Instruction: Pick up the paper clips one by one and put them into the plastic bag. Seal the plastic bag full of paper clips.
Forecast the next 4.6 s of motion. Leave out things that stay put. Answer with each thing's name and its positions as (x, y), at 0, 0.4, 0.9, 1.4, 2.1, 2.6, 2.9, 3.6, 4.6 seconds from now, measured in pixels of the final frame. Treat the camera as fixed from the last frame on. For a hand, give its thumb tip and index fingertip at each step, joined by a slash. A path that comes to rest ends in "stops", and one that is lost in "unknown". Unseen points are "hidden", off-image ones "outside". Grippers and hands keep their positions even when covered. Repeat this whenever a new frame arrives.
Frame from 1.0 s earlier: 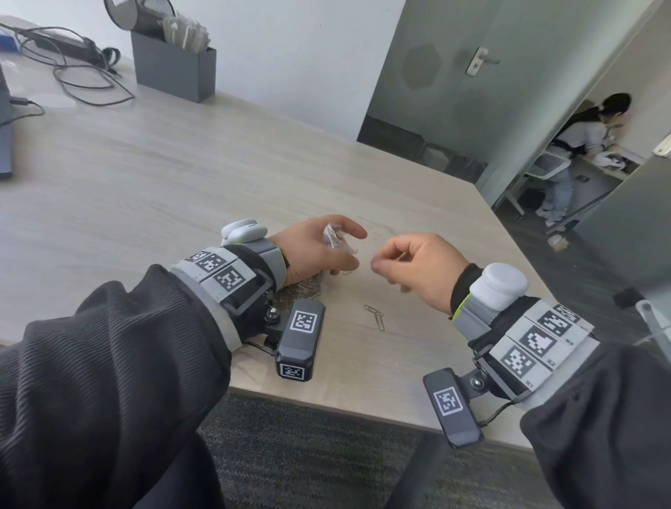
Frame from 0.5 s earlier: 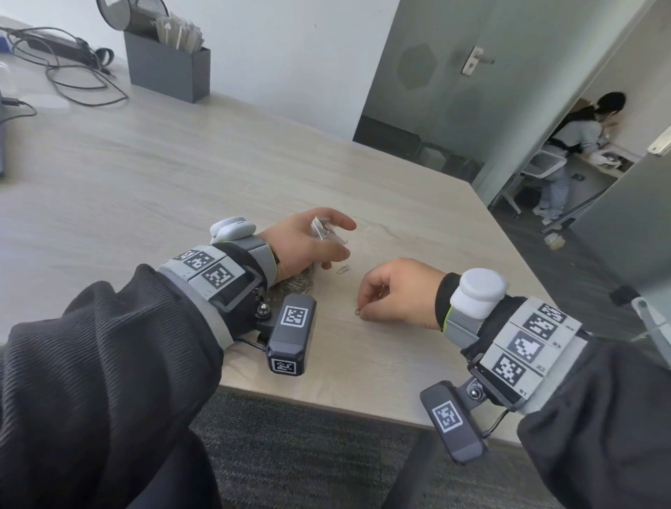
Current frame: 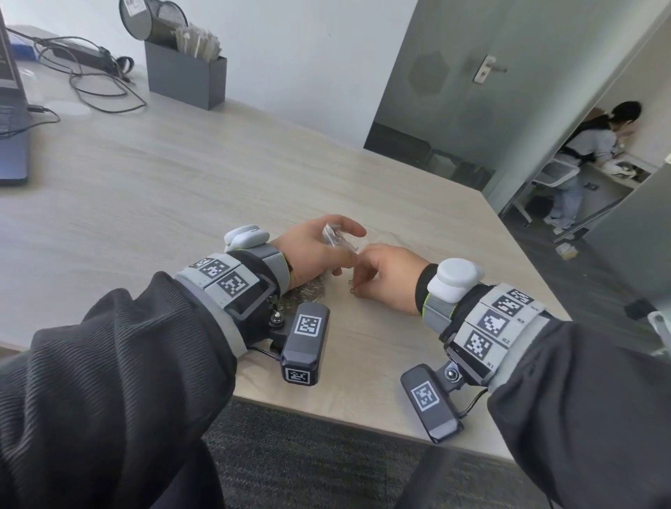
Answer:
clear plastic bag of paper clips: (312, 283) (314, 284) (316, 286) (316, 287) (316, 287) (315, 288) (321, 292) (356, 286) (362, 285)
metal paper clip: (352, 287) (357, 274) (363, 257) (369, 239) hidden hidden hidden hidden hidden
metal paper clip: (369, 301) (369, 301) (369, 301) (369, 301) (358, 267) (350, 241) hidden hidden hidden
left hand: (357, 259)/(366, 237) (358, 260)/(366, 239) (362, 265)/(369, 240) (367, 272)/(373, 242) (366, 273)/(373, 245) (363, 273)/(369, 240) (362, 280)/(372, 225) (374, 240)/(382, 234) (380, 244)/(383, 250)
right hand: (353, 292)/(356, 289) (360, 294)/(353, 288) (375, 270)/(373, 265) (372, 238)/(374, 243) (367, 308)/(370, 308) (360, 241)/(356, 248) (368, 236)/(351, 263) (387, 241)/(387, 248) (387, 253)/(388, 257)

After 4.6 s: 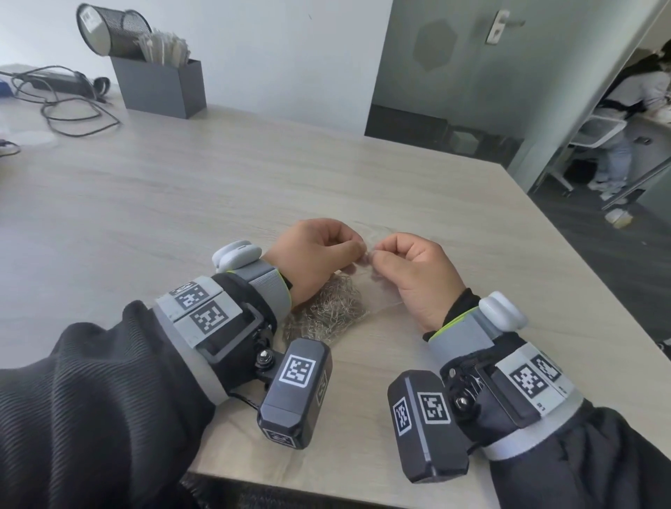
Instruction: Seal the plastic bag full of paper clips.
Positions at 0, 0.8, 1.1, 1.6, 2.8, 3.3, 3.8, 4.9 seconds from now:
clear plastic bag of paper clips: (342, 298) (338, 300) (339, 300) (339, 301) (334, 296) (332, 293) (335, 286) (343, 297)
left hand: (361, 245)/(363, 253) (362, 249)/(363, 257) (361, 249)/(363, 257) (357, 248)/(360, 259) (358, 240)/(358, 250) (353, 233)/(352, 240) (342, 214)/(354, 232) (320, 274)/(327, 262)
right hand: (369, 255)/(370, 261) (369, 256)/(368, 261) (369, 256)/(370, 259) (368, 255)/(369, 262) (369, 256)/(371, 266) (368, 248)/(375, 267) (381, 238)/(383, 262) (411, 280)/(394, 300)

